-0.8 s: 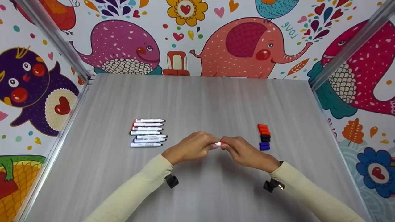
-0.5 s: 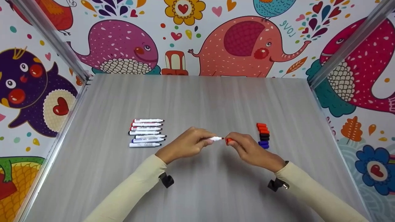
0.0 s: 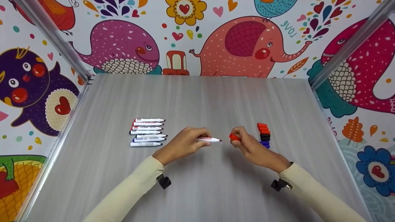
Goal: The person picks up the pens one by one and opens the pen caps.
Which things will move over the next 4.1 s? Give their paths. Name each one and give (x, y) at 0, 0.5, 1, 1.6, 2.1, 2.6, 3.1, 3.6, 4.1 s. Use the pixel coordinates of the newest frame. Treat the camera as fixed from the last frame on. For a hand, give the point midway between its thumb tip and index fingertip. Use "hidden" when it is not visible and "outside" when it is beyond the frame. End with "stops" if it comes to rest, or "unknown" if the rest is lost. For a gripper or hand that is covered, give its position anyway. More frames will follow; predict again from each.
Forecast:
white marker with red tip: (206, 139) (199, 139) (192, 141) (183, 143) (179, 145) (175, 149) (170, 153) (165, 155) (160, 154)
red marker cap: (235, 138) (240, 135) (244, 136) (245, 138) (245, 141) (248, 144) (251, 147) (255, 149) (261, 150)
left hand: (211, 146) (205, 145) (198, 146) (188, 148) (184, 150) (181, 154) (176, 158) (170, 159) (165, 158)
right hand: (232, 143) (236, 142) (243, 142) (244, 144) (245, 147) (246, 149) (250, 152) (254, 154) (259, 155)

